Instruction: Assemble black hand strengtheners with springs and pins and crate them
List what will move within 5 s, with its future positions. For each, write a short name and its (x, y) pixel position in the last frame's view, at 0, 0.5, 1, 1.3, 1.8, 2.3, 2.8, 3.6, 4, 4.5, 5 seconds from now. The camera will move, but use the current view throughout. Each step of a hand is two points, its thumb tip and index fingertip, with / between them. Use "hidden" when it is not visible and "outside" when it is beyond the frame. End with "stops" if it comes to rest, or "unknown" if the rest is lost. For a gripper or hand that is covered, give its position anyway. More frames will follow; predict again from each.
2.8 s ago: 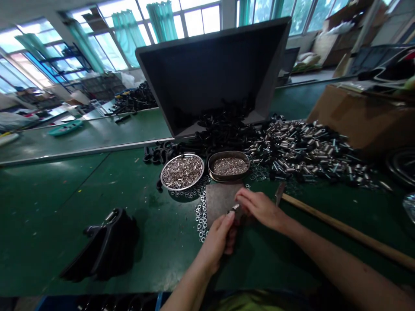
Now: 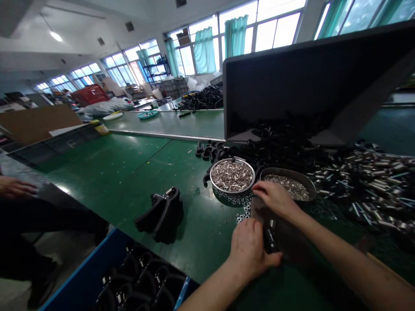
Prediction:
wooden-handled hammer: (383, 266) (383, 266) (383, 266) (383, 266) (383, 266) (383, 266) (383, 266) (383, 266) (383, 266) (383, 266) (402, 279)
black strengthener handle with spring: (270, 237) (272, 239) (271, 238) (271, 241) (274, 243) (275, 244) (265, 240) (272, 242) (279, 233) (278, 242) (277, 241)
left hand: (282, 256)/(268, 232) (285, 259)/(271, 231) (279, 259)/(268, 233) (279, 259)/(267, 233) (278, 258)/(274, 228) (277, 255)/(275, 228) (265, 220)/(266, 224) (260, 215)/(273, 223) (281, 235)/(280, 226) (283, 261)/(277, 231) (281, 260)/(273, 232)
right hand: (254, 190)/(252, 193) (235, 174)/(234, 176) (278, 223)/(272, 222) (273, 232)/(266, 229) (298, 197)/(296, 198) (289, 193)/(290, 187) (291, 186)/(292, 184) (284, 225)/(287, 232) (286, 231)/(283, 226) (319, 241)/(310, 230) (376, 260)/(360, 249)

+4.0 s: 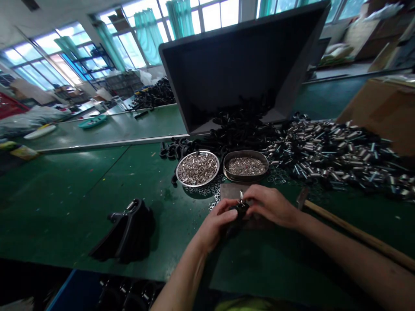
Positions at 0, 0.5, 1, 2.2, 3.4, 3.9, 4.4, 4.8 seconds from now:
wooden-handled hammer: (351, 228) (351, 228) (316, 214) (350, 235) stops
black strengthener handle with spring: (240, 210) (244, 216) (244, 215) (262, 205) (258, 236) (248, 237) stops
left hand: (239, 211)/(240, 203) (250, 231)/(242, 208) (248, 231)/(239, 209) (252, 209)/(245, 194) (264, 241)/(238, 208) (252, 232)/(233, 203) (249, 240)/(229, 202) (251, 242)/(239, 203)
right hand: (246, 205)/(243, 202) (273, 204)/(266, 197) (305, 205)/(298, 200) (258, 206)/(254, 198) (256, 222)/(251, 223) (254, 224)/(250, 219) (236, 217)/(236, 222) (241, 214)/(240, 218)

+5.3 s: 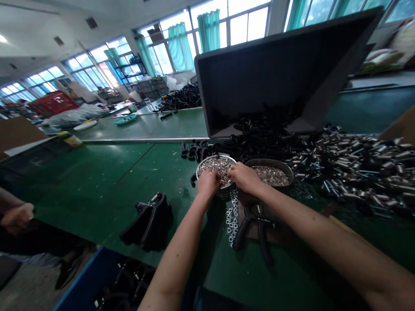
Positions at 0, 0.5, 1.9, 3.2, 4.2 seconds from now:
wooden-handled hammer: (347, 228) (347, 228) (371, 246) hidden (331, 221)
black strengthener handle with spring: (264, 235) (264, 235) (263, 236) (239, 216) (243, 218)
black hooked strengthener handle: (244, 226) (244, 226) (252, 211) (260, 219) (263, 231)
left hand: (220, 179)/(219, 178) (221, 179)/(221, 179) (256, 214)/(255, 216) (262, 227)/(262, 221) (261, 179)/(259, 175)
right hand: (231, 178)/(230, 180) (227, 169)/(225, 170) (336, 230)/(343, 230) (291, 187)/(285, 184) (277, 174)/(274, 174)

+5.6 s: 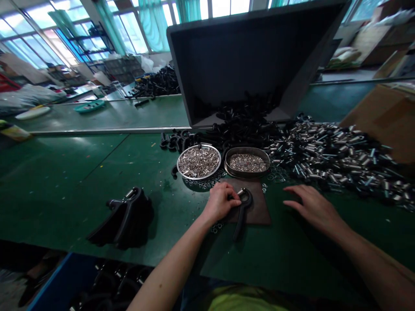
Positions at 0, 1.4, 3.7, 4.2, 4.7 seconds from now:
stack of black hand strengtheners: (126, 219) (126, 219) (125, 219) (106, 224) (134, 224)
left hand: (240, 203)/(239, 202) (241, 203)/(238, 198) (106, 197)/(126, 216) (130, 238)/(127, 221) (156, 244)/(153, 220)
right hand: (284, 202)/(284, 194) (265, 194)/(256, 188) (127, 187)/(134, 191) (93, 243)/(89, 205) (124, 245)/(143, 193)

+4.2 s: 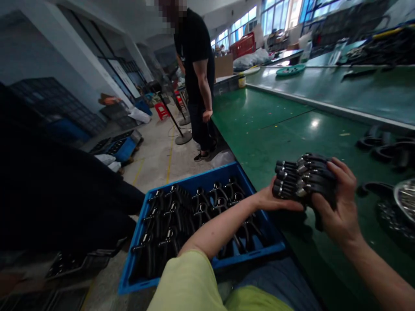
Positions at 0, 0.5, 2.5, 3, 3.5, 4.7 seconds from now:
stack of black hand strengtheners: (306, 183) (308, 199) hidden hidden hidden hidden
left hand: (308, 209)/(306, 192) (318, 236)/(326, 215) unknown
right hand: (312, 193)/(327, 164) (313, 213)/(343, 185) (307, 275)/(304, 237) unknown

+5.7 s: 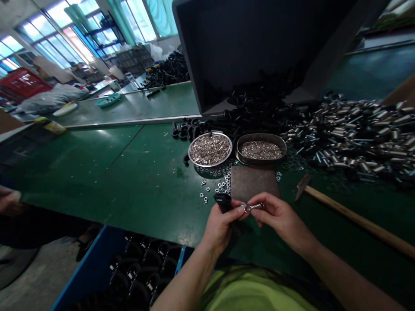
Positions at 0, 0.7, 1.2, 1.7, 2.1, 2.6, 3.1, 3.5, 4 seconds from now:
black strengthener handle: (223, 206) (242, 214) (257, 214) (246, 209) (255, 210) (245, 210) (244, 207) (241, 206) (238, 205)
steel coil spring: (255, 206) (254, 193) (261, 195) (252, 187) (257, 191) (252, 189) (239, 186) (231, 185) (229, 182)
adjusting screw with black knob: hidden hidden hidden hidden hidden hidden (263, 189) (252, 195) (250, 196)
left hand: (245, 208)/(240, 204) (254, 206)/(249, 204) (274, 217)/(264, 211) (254, 194)/(256, 203) (258, 191)/(261, 206) (244, 187)/(258, 203) (239, 187)/(243, 194) (238, 189)/(237, 192) (235, 189)/(238, 192)
right hand: (249, 209)/(249, 206) (253, 196)/(250, 188) (257, 196)/(253, 191) (284, 169)/(285, 172) (258, 193)/(255, 193) (312, 152)/(298, 153) (271, 190)/(263, 185) (250, 189)/(250, 197) (249, 198)/(245, 194)

